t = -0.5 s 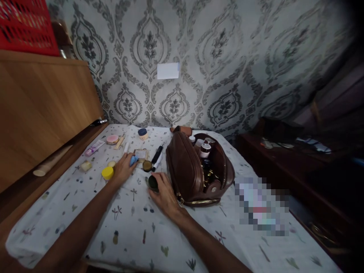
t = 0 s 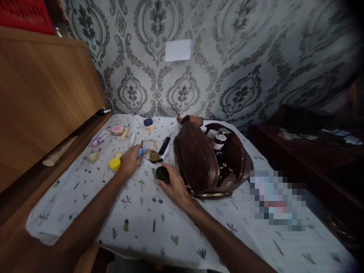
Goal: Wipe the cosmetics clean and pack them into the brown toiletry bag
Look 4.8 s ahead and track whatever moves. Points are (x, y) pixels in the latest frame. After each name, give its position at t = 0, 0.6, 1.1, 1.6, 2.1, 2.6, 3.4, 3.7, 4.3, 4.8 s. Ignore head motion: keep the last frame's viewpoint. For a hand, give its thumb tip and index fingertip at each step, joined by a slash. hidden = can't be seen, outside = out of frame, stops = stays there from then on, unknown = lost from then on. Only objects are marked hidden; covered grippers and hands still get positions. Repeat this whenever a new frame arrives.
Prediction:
blue cloth: (140, 152) (142, 156) (144, 159) (146, 156) (147, 153) (143, 169) (142, 156) (142, 166) (141, 185) (140, 206)
pale green jar with dark green lid: (162, 174) (163, 170) (164, 165) (164, 166) (161, 164) (164, 165) stops
small amber jar with black lid: (154, 157) (154, 157) (154, 157) (154, 157) (152, 157) (154, 170) (152, 174) (150, 175) (143, 177) (143, 177)
left hand: (142, 153)/(142, 148) (140, 158)/(146, 152) (141, 161)/(147, 154) (144, 158)/(150, 153) (152, 155)/(152, 151) (151, 165)/(152, 165) (145, 156)/(151, 154) (141, 168)/(150, 164) (129, 178)/(136, 176) (141, 213)/(142, 216)
right hand: (160, 179)/(158, 164) (159, 175)/(162, 158) (158, 171)/(163, 156) (161, 174)/(163, 158) (161, 171)/(158, 163) (149, 178)/(153, 163) (148, 181)/(152, 169) (148, 182)/(148, 172) (149, 170)/(145, 166) (157, 156)/(153, 157)

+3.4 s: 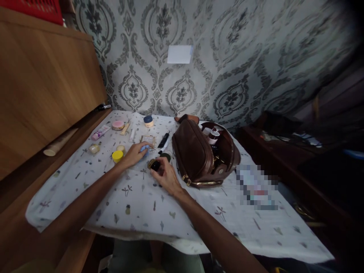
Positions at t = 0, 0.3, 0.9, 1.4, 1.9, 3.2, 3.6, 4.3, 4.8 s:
blue cloth: (145, 149) (144, 158) (144, 174) (144, 192) (145, 195) (144, 193) (145, 191) (145, 159) (142, 159)
small amber jar with black lid: (154, 165) (152, 166) (145, 168) stops
left hand: (148, 149)/(153, 147) (144, 160)/(151, 157) (133, 168)/(139, 166) (145, 198)/(146, 201) (145, 201)/(146, 202) (145, 200)/(146, 199) (144, 198)/(147, 198) (148, 157)/(148, 151) (147, 158)/(145, 161)
right hand: (152, 170)/(154, 160) (151, 171)/(151, 163) (152, 160)/(148, 157) (158, 150)/(154, 151) (158, 146)/(156, 148) unknown

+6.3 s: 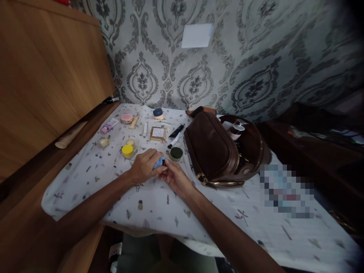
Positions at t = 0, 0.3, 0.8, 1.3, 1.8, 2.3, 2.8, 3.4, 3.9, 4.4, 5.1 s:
blue cloth: (159, 162) (151, 154) (154, 159) (152, 161) (155, 168) (153, 161) (152, 165) (153, 157) (154, 163) stops
left hand: (166, 167)/(162, 160) (159, 151)/(156, 158) (161, 162)/(163, 148) (161, 158)/(160, 158) (159, 154)/(161, 163) (155, 147)/(157, 157) (160, 154)/(163, 159) (156, 156)/(156, 146) (164, 168)/(163, 156) (154, 153)/(156, 159) (159, 154)/(160, 158)
right hand: (164, 160)/(161, 164) (163, 160)/(160, 164) (164, 162)/(166, 154) (161, 162)/(160, 160) (160, 164)/(161, 162) (167, 158)/(163, 160) (165, 160)/(164, 164) (165, 160)/(166, 157) (165, 159)/(163, 161) (160, 164)/(160, 162) (159, 166)/(163, 155)

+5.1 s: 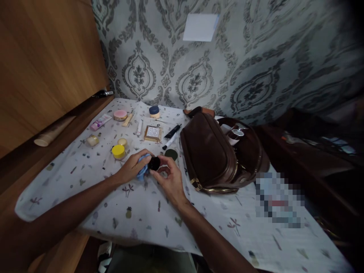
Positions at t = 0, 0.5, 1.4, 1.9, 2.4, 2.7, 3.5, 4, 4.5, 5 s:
blue cloth: (143, 166) (134, 157) (155, 132) (162, 123) (164, 139) (166, 152) (156, 155) (158, 156) (150, 150) (159, 153)
pale green jar with dark green lid: (171, 155) (171, 155) (169, 157) (168, 158) (167, 159) (172, 161) (163, 167) (169, 156) (160, 160) (169, 156)
small amber jar with black lid: (154, 163) (152, 156) stops
black cosmetic tube: (172, 131) (172, 131) (176, 130) (170, 124) (151, 144) (148, 147) stops
left hand: (151, 156)/(153, 161) (140, 145)/(140, 149) (165, 138)/(173, 133) (165, 128)/(166, 126) (136, 141)/(142, 137) (170, 155)/(169, 142) (161, 147)/(162, 147) (165, 155)/(162, 139) (156, 141)/(156, 143) (168, 165)/(164, 140)
right hand: (151, 170)/(156, 157) (150, 160)/(152, 153) (166, 161)/(164, 148) (162, 164)/(163, 149) (162, 163)/(164, 148) (164, 164)/(165, 154) (156, 169)/(156, 160) (161, 161)/(164, 151) (162, 163)/(162, 155) (168, 156)/(167, 150)

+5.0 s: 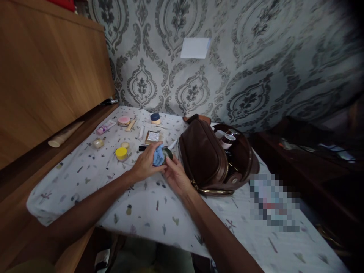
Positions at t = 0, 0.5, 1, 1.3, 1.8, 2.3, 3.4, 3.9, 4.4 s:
blue cloth: (159, 155) (156, 155) (155, 153) (157, 155) (154, 159) (151, 156) (164, 155) (186, 170) (212, 187)
pale green jar with dark green lid: (167, 155) (165, 156) (167, 151) (170, 151) (163, 156) (169, 155) (176, 156) (259, 150) (271, 149)
brown leather toiletry bag: (217, 156) (217, 156) (217, 156) (217, 156) (217, 156) (217, 156) (217, 156) (220, 160) (223, 162)
left hand: (166, 166)/(163, 144) (165, 165)/(164, 147) (163, 159)/(162, 146) (165, 163)/(163, 144) (163, 155)/(164, 150) (158, 149)/(154, 152) (171, 136)/(172, 142) (219, 169)/(238, 166) (210, 170)/(235, 165)
right hand: (166, 157)/(165, 152) (169, 155)/(167, 151) (169, 156)/(173, 149) (168, 156)/(177, 150) (158, 164)/(168, 154) (177, 152)/(170, 156) (178, 162)/(177, 145) (281, 153)/(260, 139) (285, 152)/(273, 139)

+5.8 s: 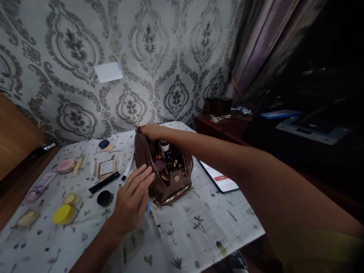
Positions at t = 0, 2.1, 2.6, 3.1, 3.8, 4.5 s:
blue cloth: (148, 206) (149, 207) (149, 207) (149, 209) (99, 179) (124, 180)
left hand: (145, 189)/(157, 174) (146, 189)/(157, 174) (147, 189)/(157, 175) (147, 189)/(158, 173) (101, 167)/(105, 162) (123, 183)/(124, 177)

